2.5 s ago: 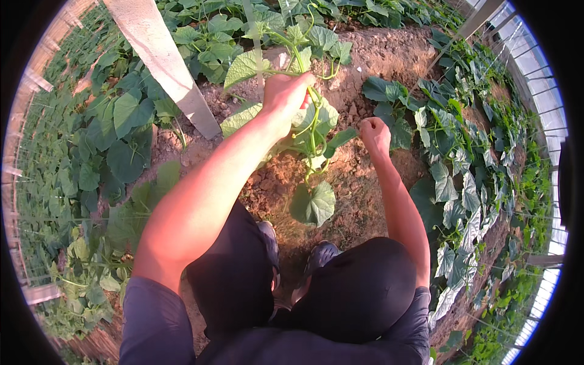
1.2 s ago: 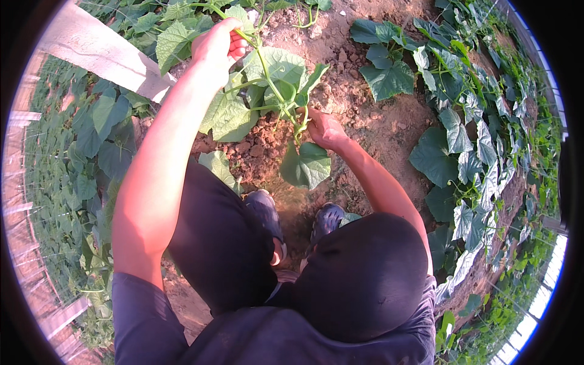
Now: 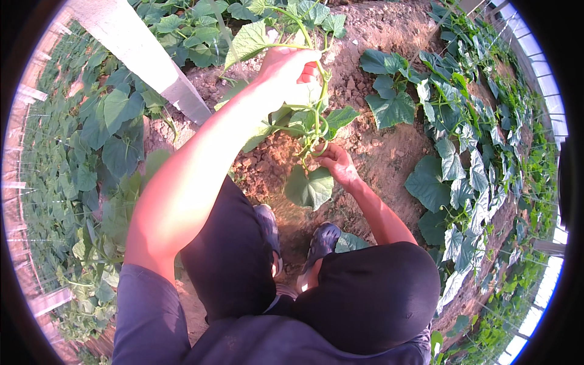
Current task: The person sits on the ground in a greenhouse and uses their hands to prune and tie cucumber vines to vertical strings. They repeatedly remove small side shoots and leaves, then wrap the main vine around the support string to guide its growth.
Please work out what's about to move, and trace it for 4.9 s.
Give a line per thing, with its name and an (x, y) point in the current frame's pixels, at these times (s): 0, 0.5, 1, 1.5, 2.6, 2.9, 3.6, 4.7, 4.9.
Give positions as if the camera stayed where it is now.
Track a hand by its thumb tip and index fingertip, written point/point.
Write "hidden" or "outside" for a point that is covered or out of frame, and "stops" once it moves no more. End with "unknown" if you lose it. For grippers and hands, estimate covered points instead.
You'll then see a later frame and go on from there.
slender cucumber vine with pale leaves: (319, 99) (346, 105) (329, 115) (327, 120) (321, 118) (329, 121) (328, 112) (322, 116) (322, 115)
left hand: (317, 54)/(317, 61) (368, 79)/(356, 87) (311, 122)/(320, 124) (309, 147)/(310, 144) (307, 140)/(309, 139) (316, 146)/(320, 139) (323, 136)/(328, 133) (320, 139)/(317, 136) (320, 139)/(317, 135)
right hand: (322, 161)/(317, 147) (320, 162)/(321, 153) (315, 146)/(315, 146) (315, 154)/(314, 162) (316, 152)/(315, 158) (316, 149)/(315, 153) (330, 140)/(331, 132) (347, 123)/(349, 126) (332, 134)/(335, 127)

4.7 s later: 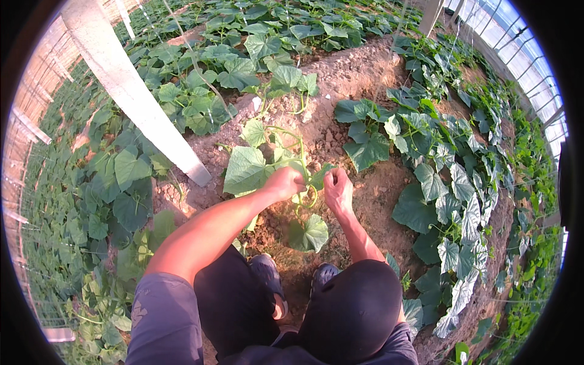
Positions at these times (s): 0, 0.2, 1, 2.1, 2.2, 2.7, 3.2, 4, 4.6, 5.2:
slender cucumber vine with pale leaves: (303, 170) (303, 170) (311, 166) (295, 169) (295, 169) (303, 163) (306, 171) (310, 153) (314, 155) (290, 167)
left hand: (304, 190)/(302, 188) (304, 191)/(302, 188) (300, 187)/(298, 191) (294, 179)/(295, 180) (294, 178)/(294, 179) (309, 166)/(301, 170) (313, 183)/(307, 186) (309, 162)/(309, 158) (308, 151)/(307, 147) (284, 134)/(276, 135)
right hand: (324, 172)/(327, 175) (313, 184)/(315, 178) (312, 181)/(312, 181) (299, 189)/(299, 185) (299, 189)/(299, 185) (308, 185)/(311, 182) (356, 145)/(357, 145) (322, 162)/(327, 158) (322, 164)/(325, 160) (299, 175)/(303, 169)

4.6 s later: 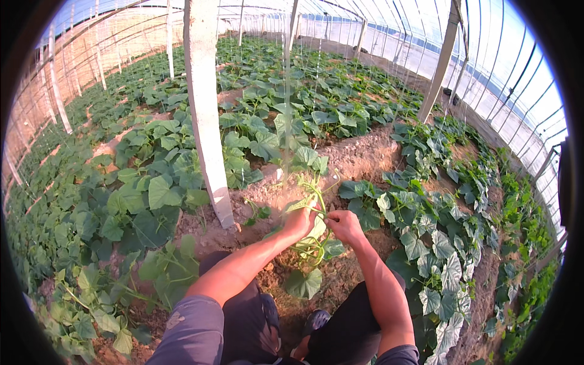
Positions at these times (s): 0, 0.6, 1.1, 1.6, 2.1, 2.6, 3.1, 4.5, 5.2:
slender cucumber vine with pale leaves: (318, 214) (303, 218) (298, 214) (306, 217) (307, 217) (288, 223) (282, 224) (298, 222) (296, 227)
thin support string: (287, 105) (287, 105) (287, 105) (287, 105) (276, 115) (263, 135) (255, 128) (309, 219) (297, 129)
left hand: (314, 211)/(314, 208) (303, 193)/(298, 193) (268, 190)/(265, 188) (287, 190)/(283, 188) (261, 170)/(257, 178) (296, 232)/(290, 233) (285, 238)/(282, 239) (296, 223)/(295, 224) (294, 223)/(299, 228)
right hand: (324, 220)/(326, 218) (307, 226)/(309, 223) (310, 222)/(312, 220) (310, 223)/(313, 221) (310, 220)/(312, 219) (288, 211)/(287, 207) (332, 191)/(332, 192) (352, 199)/(346, 199) (310, 236)/(311, 237)

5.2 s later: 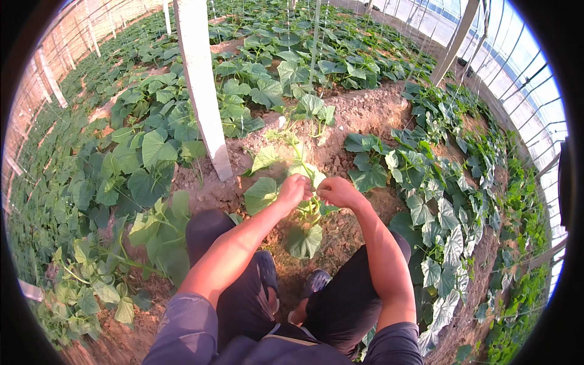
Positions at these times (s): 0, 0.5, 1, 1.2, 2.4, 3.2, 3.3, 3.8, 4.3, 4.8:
thin support string: (313, 68) (321, 81) (336, 78) (343, 77) (335, 81) (335, 78) (340, 75) (327, 78) (345, 84) (345, 72)
left hand: (305, 177)/(310, 182) (313, 182)/(316, 183) (312, 174)/(313, 171) (323, 179)/(323, 178) (318, 181)/(319, 182) (321, 185)/(321, 184) (323, 186)/(323, 185) (316, 177)/(315, 177) (323, 189)/(324, 191) (295, 149)/(303, 152)
right hand: (321, 192)/(322, 193) (318, 174)/(319, 173) (319, 176)/(319, 181) (326, 172)/(322, 176) (326, 183)/(326, 182) (321, 179)/(324, 182) (321, 180)/(322, 184) (332, 182)/(334, 183) (321, 161)/(318, 151) (312, 170)/(312, 166)

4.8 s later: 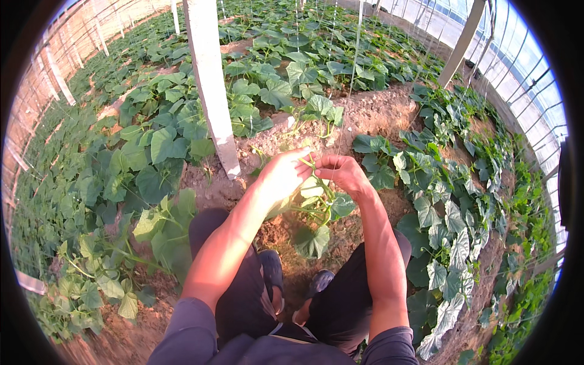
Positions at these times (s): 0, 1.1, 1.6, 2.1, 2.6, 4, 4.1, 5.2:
thin support string: (352, 73) (316, 72) (333, 68) (316, 66) hidden hidden hidden hidden
left hand: (303, 149)/(311, 152) (327, 156)/(322, 139) (326, 136)/(330, 141) (319, 129)/(324, 139) (303, 128)/(307, 111) (251, 209)/(260, 201) (259, 221)/(266, 215) (355, 277)/(352, 275)
right hand: (320, 170)/(319, 166) (335, 154)/(336, 150) (329, 168)/(325, 164) (333, 137)/(333, 137) (402, 200)/(398, 195) outside outside outside

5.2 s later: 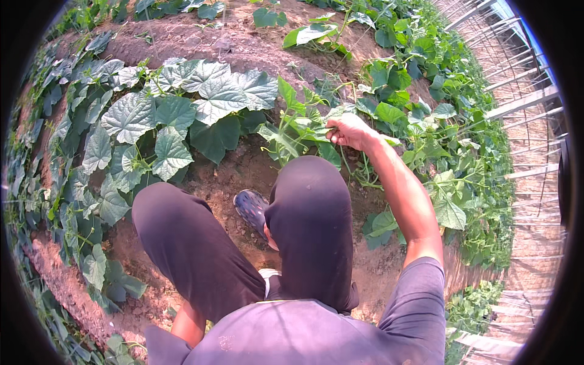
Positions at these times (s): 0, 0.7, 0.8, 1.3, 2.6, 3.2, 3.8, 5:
cucumber vine with broad green leaves: (310, 132) (332, 161) (333, 163) (328, 152) (339, 145) (342, 144) (331, 146) (345, 141)
left hand: (223, 247)/(223, 247) (228, 138)/(224, 142) (280, 162)/(270, 157) (314, 166)/(307, 166) (335, 130)/(327, 133) (342, 133)/(335, 136) (334, 136)/(327, 141) (346, 136)/(337, 140)
right hand: (330, 131)/(329, 135) (351, 148)/(354, 155) (354, 150)/(357, 157) (351, 135)/(354, 145) (303, 175)/(298, 181) (288, 199)/(289, 200) (297, 192)/(297, 193) (302, 183)/(303, 181)

